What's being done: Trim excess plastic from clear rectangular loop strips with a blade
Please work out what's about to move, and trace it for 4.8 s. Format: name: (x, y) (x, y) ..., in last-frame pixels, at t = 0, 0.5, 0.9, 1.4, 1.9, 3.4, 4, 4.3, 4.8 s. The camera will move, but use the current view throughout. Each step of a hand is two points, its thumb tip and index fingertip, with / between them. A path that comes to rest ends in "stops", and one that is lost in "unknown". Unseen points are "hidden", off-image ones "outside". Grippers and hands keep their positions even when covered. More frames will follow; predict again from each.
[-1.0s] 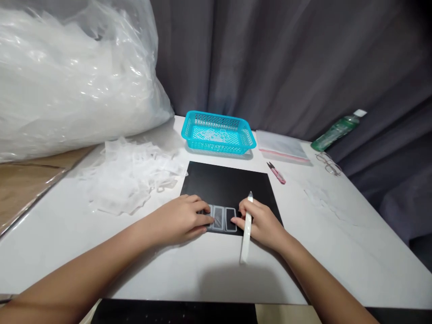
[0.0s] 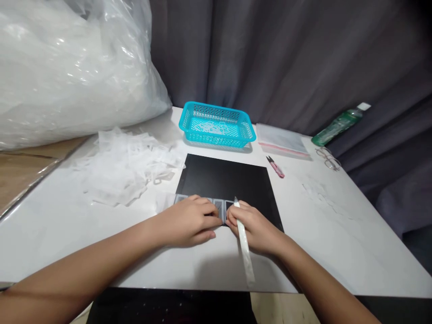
craft blade with white handle: (244, 241) (314, 205) (278, 219) (278, 236) (282, 256) (272, 236) (259, 247) (274, 250) (270, 259)
strip of clear rectangular loops: (196, 201) (196, 201) (208, 212) stops
single clear rectangular loop: (229, 207) (266, 185) (223, 204) (224, 212) (226, 216) (222, 225) (227, 236) (217, 238) (221, 233)
left hand: (216, 235)/(222, 228) (217, 227)/(225, 219) (218, 205)/(221, 195) (212, 211)/(218, 195) (210, 219)/(221, 201) (206, 189)/(224, 217) (225, 232)/(227, 225) (222, 223)/(215, 224) (222, 225)/(225, 222)
right hand: (229, 221)/(240, 227) (274, 183)/(289, 190) (240, 196)/(251, 202) (236, 219)/(255, 214) (242, 225)/(267, 233) (236, 217)/(245, 212) (225, 227)/(233, 221) (232, 223)/(228, 222) (231, 226)/(249, 231)

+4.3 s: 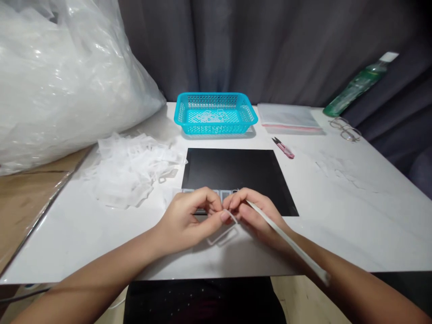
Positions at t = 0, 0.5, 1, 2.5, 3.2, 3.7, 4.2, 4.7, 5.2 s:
craft blade with white handle: (285, 237) (281, 246) (302, 226) (264, 220) (274, 219) (270, 214) (268, 217) (268, 224) (263, 222)
strip of clear rectangular loops: (215, 193) (215, 193) (215, 193) (221, 192) (254, 180) stops
single clear rectangular loop: (223, 229) (227, 223) (228, 226) (199, 201) (210, 202) (212, 200) (213, 201) (213, 201) (210, 207)
left hand: (227, 214)/(220, 216) (228, 215)/(231, 213) (226, 212)/(229, 214) (192, 189)/(190, 196) (206, 207)/(213, 199) (200, 202)/(212, 200) (205, 202)/(212, 200) stops
right hand: (237, 213)/(234, 212) (237, 216)/(257, 219) (282, 199)/(258, 188) (263, 201)/(259, 204) (237, 202)/(236, 199) (229, 204)/(225, 205) (227, 205)/(222, 206) (227, 206)/(223, 209) (229, 196)/(227, 202)

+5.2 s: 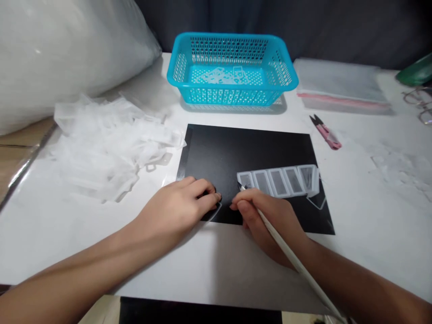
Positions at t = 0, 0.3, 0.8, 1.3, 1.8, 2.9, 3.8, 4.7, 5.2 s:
craft blade with white handle: (290, 254) (285, 245) (280, 234) (324, 248) (328, 319) (340, 321) (332, 297) (325, 282) (266, 186)
single clear rectangular loop: (211, 209) (210, 210) (200, 217) (225, 205) (235, 227) (219, 256) (227, 239) (225, 230) (195, 258)
left hand: (207, 204)/(217, 201) (204, 203)/(212, 203) (194, 203)/(207, 207) (225, 228)/(231, 216) (221, 227)/(231, 230) (220, 234)/(234, 229) (222, 230)/(234, 225) (221, 225)/(229, 222) (212, 253)/(213, 255)
right hand: (239, 202)/(235, 208) (235, 209)/(250, 214) (206, 219)/(237, 209) (237, 210)/(265, 205) (254, 235)/(313, 280) (233, 243)/(279, 234) (236, 236)/(278, 220) (243, 224)/(277, 213) (292, 154)/(294, 130)

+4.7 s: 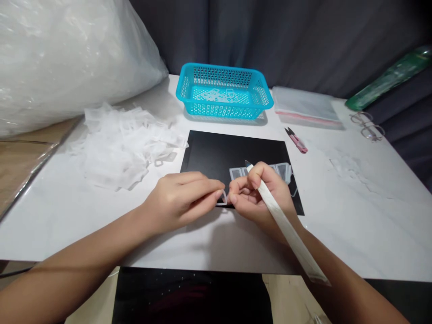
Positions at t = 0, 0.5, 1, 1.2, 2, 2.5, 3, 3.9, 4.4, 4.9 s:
craft blade with white handle: (285, 224) (252, 177) stops
single clear rectangular loop: (221, 199) (204, 203) (205, 224) (205, 222) (204, 201) (211, 195) (214, 196) (216, 198) stops
pink thread snips: (296, 140) (296, 140) (288, 140) (287, 143) (355, 124) (244, 192) (237, 194) (236, 197) stops
left hand: (219, 194)/(224, 192) (214, 199)/(215, 202) (214, 220)/(224, 206) (214, 214)/(225, 207) (208, 197)/(217, 191) (213, 190)/(219, 187) (215, 190)/(221, 185) (214, 192)/(221, 187) stops
right hand: (234, 196)/(256, 186) (271, 155)/(272, 137) (286, 144)/(287, 141) (289, 145)/(290, 139) (358, 118)/(351, 126) (253, 190)/(238, 203) (239, 191)/(238, 208) (240, 193)/(237, 205) (241, 193)/(238, 207) (241, 194)/(238, 209)

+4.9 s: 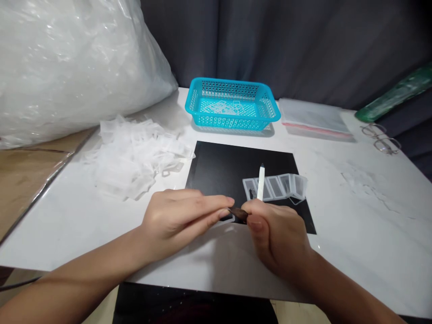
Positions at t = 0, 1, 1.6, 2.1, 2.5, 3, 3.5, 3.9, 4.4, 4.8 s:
single clear rectangular loop: (226, 217) (228, 219) (218, 211) (226, 219) (226, 219) (225, 219) (225, 219) (226, 219) (225, 219) (220, 214)
pink thread snips: (245, 217) (248, 218) (252, 208) (248, 219) (247, 219) (246, 219) (246, 218) (246, 217) (246, 217) (252, 210)
left hand: (223, 211)/(233, 205) (223, 215)/(233, 208) (223, 205)/(225, 200) (226, 214)/(231, 207) (227, 215)/(233, 208) (225, 214)/(233, 207) (225, 216)/(233, 208) (228, 216)/(233, 209) (228, 215)/(233, 214) (223, 210)/(232, 201)
right hand: (251, 214)/(246, 226) (253, 214)/(248, 225) (258, 202)/(254, 228) (254, 218)/(248, 225) (252, 221)/(248, 225) (251, 221)/(248, 225) (251, 223)/(248, 224) (249, 224)/(249, 224) (247, 221)/(248, 223) (256, 208)/(250, 223)

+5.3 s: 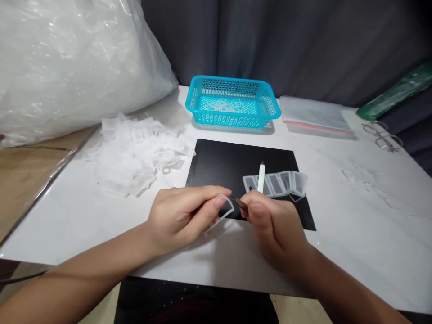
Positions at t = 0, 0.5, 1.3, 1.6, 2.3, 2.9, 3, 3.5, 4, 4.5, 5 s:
single clear rectangular loop: (221, 211) (224, 215) (224, 216) (224, 217) (224, 217) (225, 218) (225, 218) (221, 209) (216, 208) (213, 205) (212, 205)
pink thread snips: (244, 208) (243, 209) (243, 211) (244, 212) (243, 212) (243, 212) (242, 212) (264, 199) (254, 202) (251, 199) (246, 199)
left hand: (221, 201)/(232, 196) (224, 203)/(234, 203) (224, 205)/(232, 204) (223, 206)/(233, 205) (224, 207)/(233, 205) (225, 208)/(235, 208) (226, 209)/(235, 209) (222, 200)/(230, 197) (222, 201)/(223, 207) (219, 193)/(221, 207) (218, 201)/(217, 207)
right hand: (248, 204)/(246, 223) (246, 207)/(244, 223) (248, 208)/(244, 222) (250, 207)/(245, 223) (249, 209)/(243, 222) (246, 210)/(245, 223) (247, 209)/(247, 223) (273, 187)/(255, 210) (262, 191)/(254, 217) (256, 189)/(249, 213) (251, 192)/(245, 214)

